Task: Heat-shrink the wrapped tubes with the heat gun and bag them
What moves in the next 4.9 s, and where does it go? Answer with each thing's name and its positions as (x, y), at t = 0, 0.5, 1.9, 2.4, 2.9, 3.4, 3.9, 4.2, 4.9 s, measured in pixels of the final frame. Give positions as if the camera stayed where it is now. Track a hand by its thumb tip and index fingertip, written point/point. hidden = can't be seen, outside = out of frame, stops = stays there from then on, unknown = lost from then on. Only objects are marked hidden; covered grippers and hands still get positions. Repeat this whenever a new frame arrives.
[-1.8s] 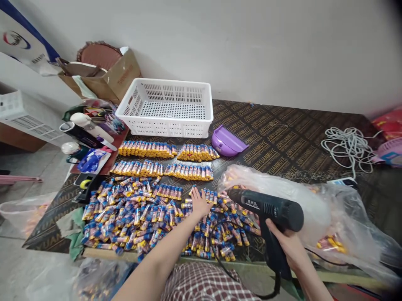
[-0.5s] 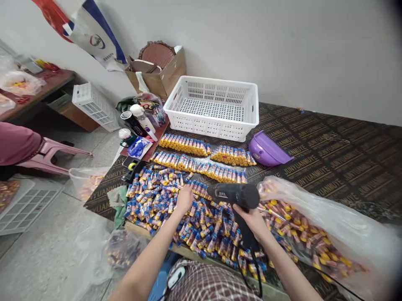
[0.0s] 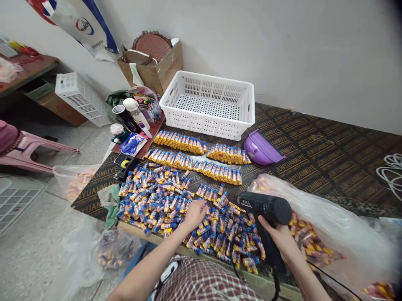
black heat gun: (267, 212) (220, 195) (310, 263) (292, 249) (297, 264) (250, 248) (280, 194) (295, 187) (224, 153)
left hand: (206, 207)/(208, 201) (172, 213)/(175, 211) unknown
right hand: (258, 216)/(256, 212) (216, 202)/(216, 200) (305, 275)/(301, 276) (289, 260)/(285, 253) (301, 281)/(296, 269) (251, 263)/(246, 244) (275, 202)/(271, 199) (288, 193)/(285, 193) (224, 160)/(223, 156)

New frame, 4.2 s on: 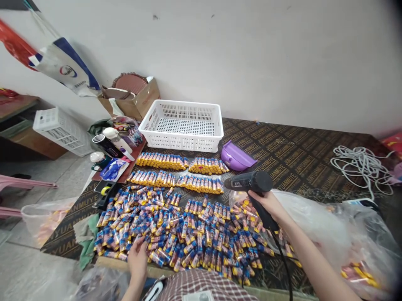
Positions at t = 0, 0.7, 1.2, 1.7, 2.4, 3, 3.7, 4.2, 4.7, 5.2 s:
black heat gun: (253, 186) (194, 165) (159, 159) (119, 158) (124, 136) (140, 136) (202, 141) (250, 152) (257, 163) (239, 156)
left hand: (146, 242)/(145, 238) (148, 232)/(148, 230) (132, 235)/(133, 233) (115, 240)/(118, 238) (114, 241)/(118, 240) (118, 235)/(122, 236) (126, 237)/(127, 235) unknown
right hand: (248, 191)/(249, 192) (193, 171)/(194, 168) (156, 167)/(160, 166) (117, 166)/(123, 164) (120, 141)/(128, 142) (137, 142)/(146, 143) (200, 145)/(204, 148) (247, 154)/(248, 159) (255, 166)/(253, 169) (236, 160)/(236, 163)

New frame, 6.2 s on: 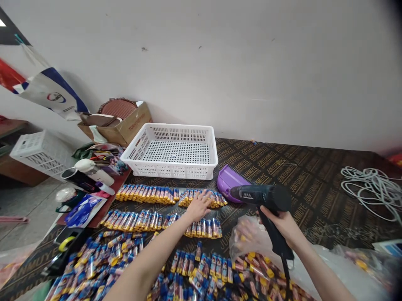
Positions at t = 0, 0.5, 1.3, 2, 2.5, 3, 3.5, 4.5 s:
black heat gun: (264, 200) (259, 204) (235, 196) (235, 201) (208, 196) (257, 203) (234, 198) (257, 210)
left hand: (210, 210)/(213, 199) (202, 186)/(203, 179) (190, 195)/(192, 188) (180, 177)/(183, 171) (149, 204)/(149, 196) (153, 218)/(153, 211) (153, 221)/(154, 215) (195, 180)/(199, 176)
right hand: (259, 207)/(259, 212) (254, 210)/(255, 215) (230, 202)/(231, 208) (231, 207)/(233, 211) (206, 203)/(207, 199) (252, 209)/(255, 216) (230, 204)/(232, 209) (253, 216)/(253, 217)

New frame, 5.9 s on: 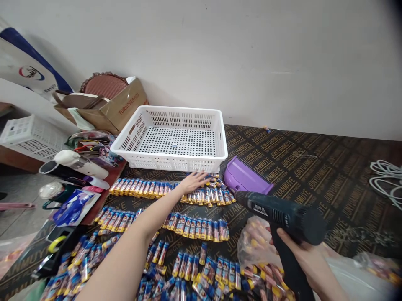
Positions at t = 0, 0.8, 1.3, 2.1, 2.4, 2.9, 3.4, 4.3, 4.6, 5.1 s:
black heat gun: (286, 222) (216, 206) (278, 220) (218, 206) (191, 194) (149, 194) (201, 199) (134, 186) (149, 184) (166, 185)
left hand: (199, 185)/(210, 182) (161, 191)/(169, 186) (186, 188)/(183, 183) (133, 218)/(133, 214) (105, 250)/(107, 245) (86, 259)/(92, 255) (160, 200)/(169, 191) (84, 184)/(91, 177) (121, 184)/(126, 177) (132, 169)/(135, 170)
right hand: (277, 230)/(276, 234) (212, 217)/(213, 206) (270, 228)/(271, 233) (214, 216)/(216, 213) (185, 205)/(193, 205) (141, 206)/(153, 204) (192, 210)/(199, 211) (124, 195)/(137, 194) (141, 193)/(151, 194) (158, 195)/(168, 197)

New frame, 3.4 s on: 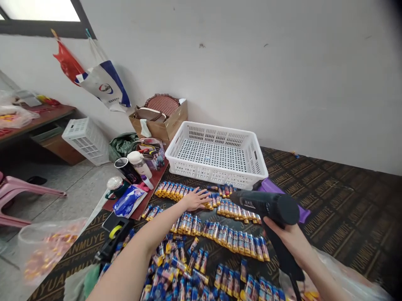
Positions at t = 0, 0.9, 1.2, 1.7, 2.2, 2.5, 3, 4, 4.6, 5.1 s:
black heat gun: (269, 209) (204, 189) (216, 189) (231, 192) (208, 190) (245, 202) (222, 196) (190, 183) (185, 183) (234, 192)
left hand: (206, 207)/(213, 199) (150, 181)/(153, 176) (174, 186)/(177, 181) (181, 174)/(181, 175) (170, 183)/(165, 178) (179, 185)/(168, 178) (173, 183)/(162, 180) (132, 189)/(133, 185) (132, 209)/(133, 208) (141, 211)/(141, 209)
right hand: (264, 217)/(265, 221) (200, 195)/(204, 197) (211, 196)/(215, 198) (226, 199)/(230, 204) (203, 196)/(206, 198) (242, 210)/(245, 212) (218, 202)/(221, 207) (186, 190)/(191, 192) (182, 190)/(186, 191) (232, 196)/(233, 198)

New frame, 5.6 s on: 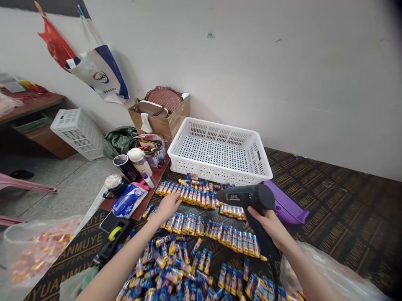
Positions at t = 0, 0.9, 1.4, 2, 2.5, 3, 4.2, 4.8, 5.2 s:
black heat gun: (249, 201) (267, 215) (253, 209) (226, 201) (262, 212) (254, 212) (177, 187) (231, 197) (311, 229)
left hand: (181, 200)/(183, 196) (195, 201)/(204, 196) (182, 171)/(186, 165) (180, 191)/(169, 178) (181, 193)/(174, 178) (180, 187)/(175, 176) (128, 231)/(130, 229) (140, 235)/(140, 232) (179, 199)/(177, 195)
right hand: (248, 206)/(248, 212) (264, 221)/(261, 224) (250, 215)/(249, 217) (223, 207)/(223, 210) (257, 216)/(257, 217) (251, 218)/(251, 219) (173, 194)/(177, 195) (228, 203)/(231, 208) (304, 235)/(303, 243)

